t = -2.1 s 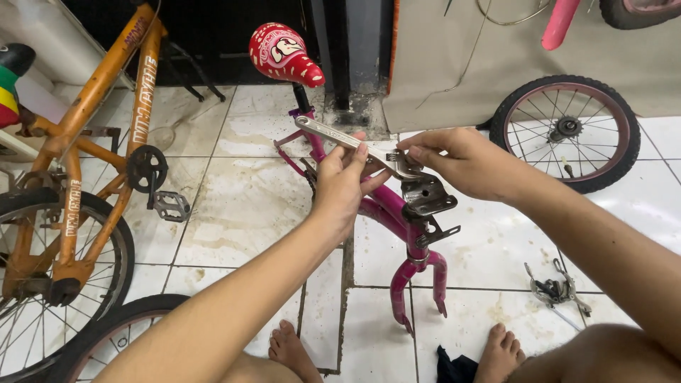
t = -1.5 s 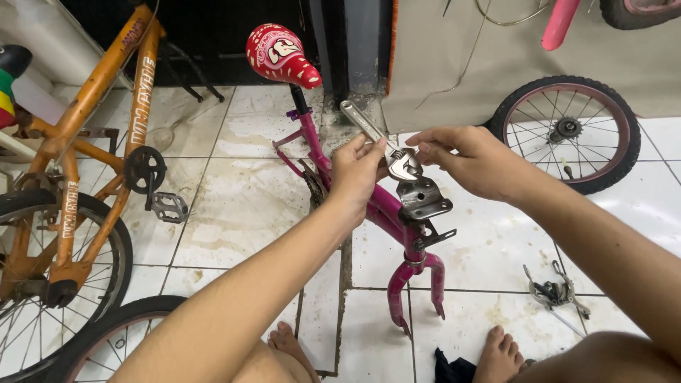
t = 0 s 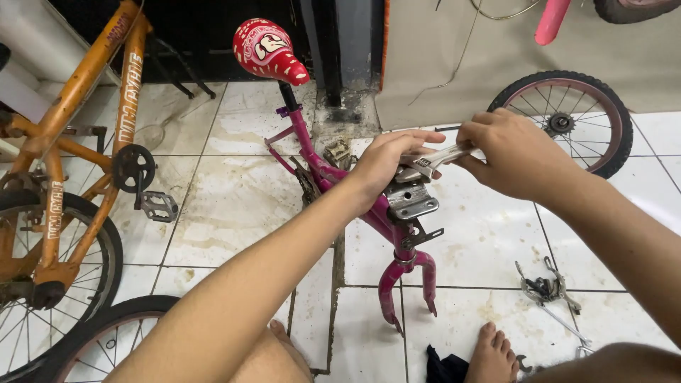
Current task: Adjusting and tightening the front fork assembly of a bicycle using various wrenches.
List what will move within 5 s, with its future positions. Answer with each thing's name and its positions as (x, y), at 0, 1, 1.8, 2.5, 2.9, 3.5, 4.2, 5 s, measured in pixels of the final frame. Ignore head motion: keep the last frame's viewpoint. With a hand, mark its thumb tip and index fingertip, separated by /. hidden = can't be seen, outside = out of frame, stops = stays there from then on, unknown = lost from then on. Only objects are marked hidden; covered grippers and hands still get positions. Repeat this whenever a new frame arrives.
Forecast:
silver adjustable wrench: (455, 152) (468, 173) (461, 177) (457, 177) (456, 179) (459, 179) (462, 185) (458, 185)
left hand: (416, 145)/(444, 141) (405, 153)/(420, 149) (395, 171)/(406, 154) (402, 187)/(401, 157) (402, 188)/(399, 159) (399, 190)/(399, 162) (396, 191)/(406, 161) (401, 187)/(405, 161)
right hand: (461, 160)/(470, 149) (471, 190)/(495, 198) (437, 168)/(467, 201) (435, 169)/(465, 201) (424, 171)/(463, 202) (428, 171)/(459, 196) (437, 193)/(469, 211) (429, 175)/(458, 203)

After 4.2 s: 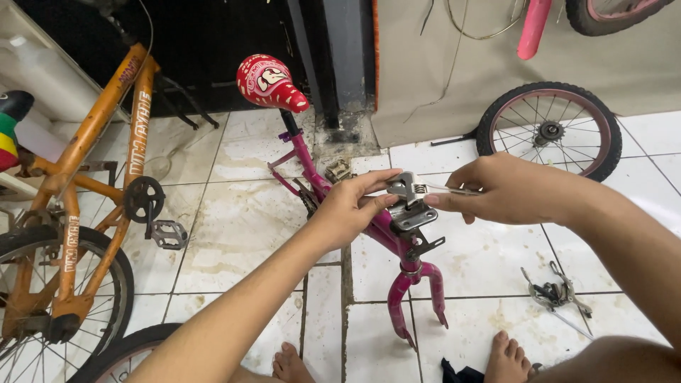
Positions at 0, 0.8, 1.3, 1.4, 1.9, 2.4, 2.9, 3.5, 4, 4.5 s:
silver adjustable wrench: (453, 191) (450, 191) (453, 191) (449, 190) (468, 177) (466, 176) (458, 175) (451, 186) stops
left hand: (392, 201)/(399, 172) (396, 197)/(398, 173) (400, 198)/(399, 170) (400, 197)/(398, 170) (403, 193)/(394, 187) (401, 187)/(395, 181) (404, 192)/(399, 184) (411, 201)/(396, 172) (407, 194)/(396, 173) (405, 192)/(392, 170)
right hand: (430, 200)/(462, 215) (421, 184)/(452, 209) (428, 180)/(451, 206) (424, 182)/(451, 204) (446, 172)/(466, 193) (444, 170)/(462, 189) (436, 168)/(454, 190) (435, 181)/(448, 201) (431, 181)/(447, 203) (422, 180)/(444, 200)

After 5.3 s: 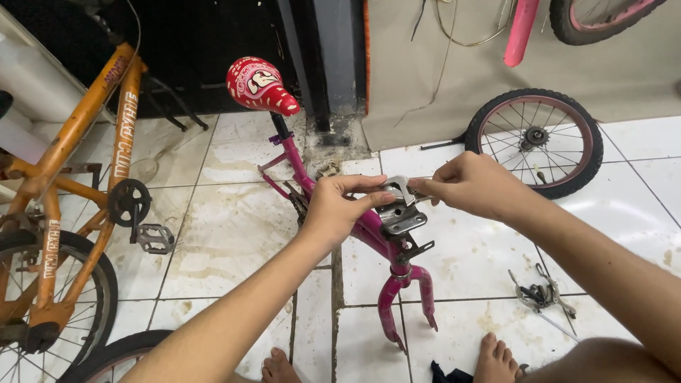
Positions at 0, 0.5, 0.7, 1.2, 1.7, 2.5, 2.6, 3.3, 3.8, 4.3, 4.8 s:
silver adjustable wrench: (439, 190) (439, 191) (439, 190) (437, 190) (440, 188) (441, 192) (442, 192) (444, 197) (450, 201) (446, 195) (450, 201)

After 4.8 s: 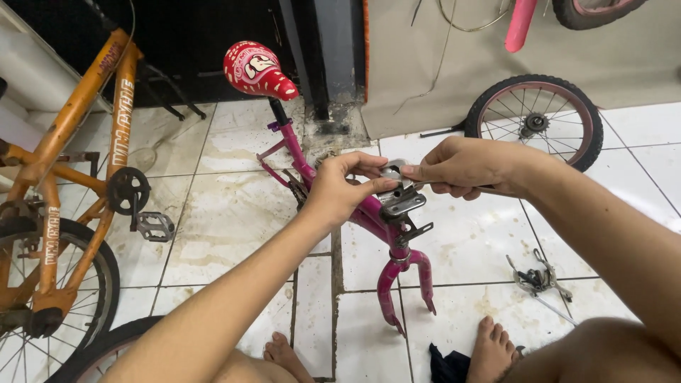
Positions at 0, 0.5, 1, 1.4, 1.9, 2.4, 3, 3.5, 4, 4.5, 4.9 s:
silver adjustable wrench: (451, 183) (462, 191) (432, 227) (410, 247) (385, 242) (384, 236) (402, 232) (457, 123) (428, 102) (409, 96) (403, 91)
left hand: (397, 186)/(386, 162) (391, 189)/(390, 164) (403, 230)/(406, 172) (390, 232)/(411, 180) (388, 226)/(406, 181) (400, 232)/(387, 158) (400, 221)/(388, 157) (409, 195)/(399, 166) (405, 190)/(395, 165) (382, 175)/(392, 165) (389, 173)/(391, 170)
right hand: (409, 174)/(426, 196) (431, 197)/(438, 178) (413, 235)/(416, 191) (394, 249)/(400, 252) (424, 264)/(396, 237) (428, 240)/(395, 175) (418, 251)/(388, 232) (452, 120)/(434, 131) (422, 83)/(414, 101) (395, 90)/(399, 87) (385, 98)/(397, 71)

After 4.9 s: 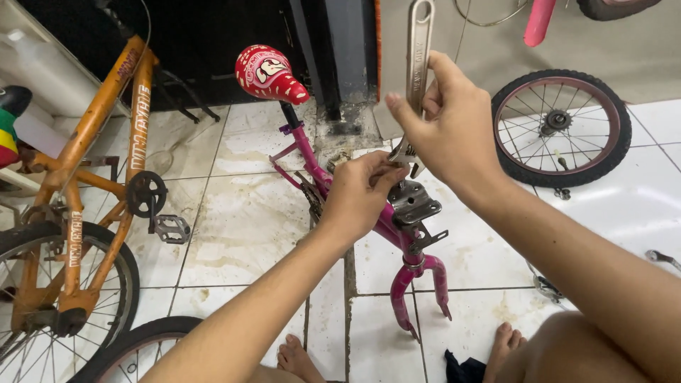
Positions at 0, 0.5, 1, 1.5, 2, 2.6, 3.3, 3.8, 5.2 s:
silver adjustable wrench: (415, 94) (389, 93) (371, 96) (380, 93) (373, 97) (382, 101) (384, 99) (382, 99) (367, 104)
left hand: (400, 177)/(402, 173) (394, 174)/(391, 173) (389, 177)/(386, 169) (391, 176)/(385, 175) (389, 177)/(386, 172) (397, 116)/(395, 96) (396, 109)/(395, 95) (395, 104)/(388, 94) (377, 104)/(370, 97)
right hand: (396, 102)/(408, 73) (381, 121)/(383, 41) (367, 127)/(366, 76) (373, 124)/(377, 97) (376, 152)/(373, 111) (399, 157)/(384, 111) (397, 165)/(405, 156) (398, 161)/(391, 143) (395, 159)/(381, 136)

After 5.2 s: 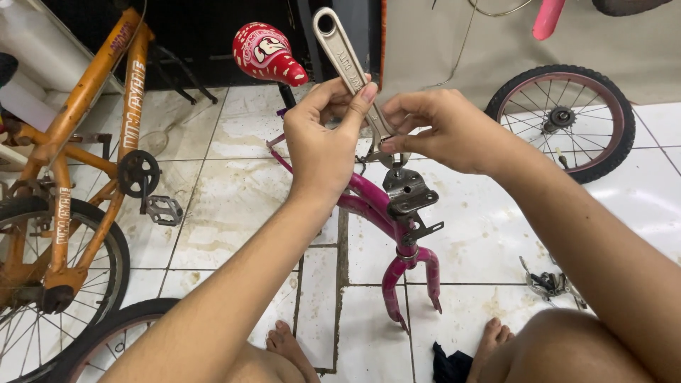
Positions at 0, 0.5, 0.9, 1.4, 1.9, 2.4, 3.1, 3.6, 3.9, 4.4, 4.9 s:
silver adjustable wrench: (361, 89) (357, 91) (356, 89) (368, 86) (388, 76) (404, 72) (410, 73) (411, 79) (413, 85) (407, 105) (377, 111)
left hand: (371, 89)/(364, 81) (367, 89)/(362, 81) (362, 81)/(366, 75) (353, 64)/(382, 67) (372, 44)/(412, 48) (420, 71)/(413, 60) (426, 84)/(403, 66) (424, 86)/(404, 67) (428, 96)/(410, 73) (421, 111)/(420, 83) (394, 114)/(395, 97)
right hand: (389, 148)/(374, 124) (388, 147)/(378, 131) (384, 146)/(374, 126) (386, 129)/(378, 131) (390, 127)/(378, 114) (406, 121)/(394, 104) (400, 110)/(402, 110) (406, 126)/(395, 115) (401, 133)/(395, 118) (396, 145)/(397, 119) (381, 148)/(386, 128)

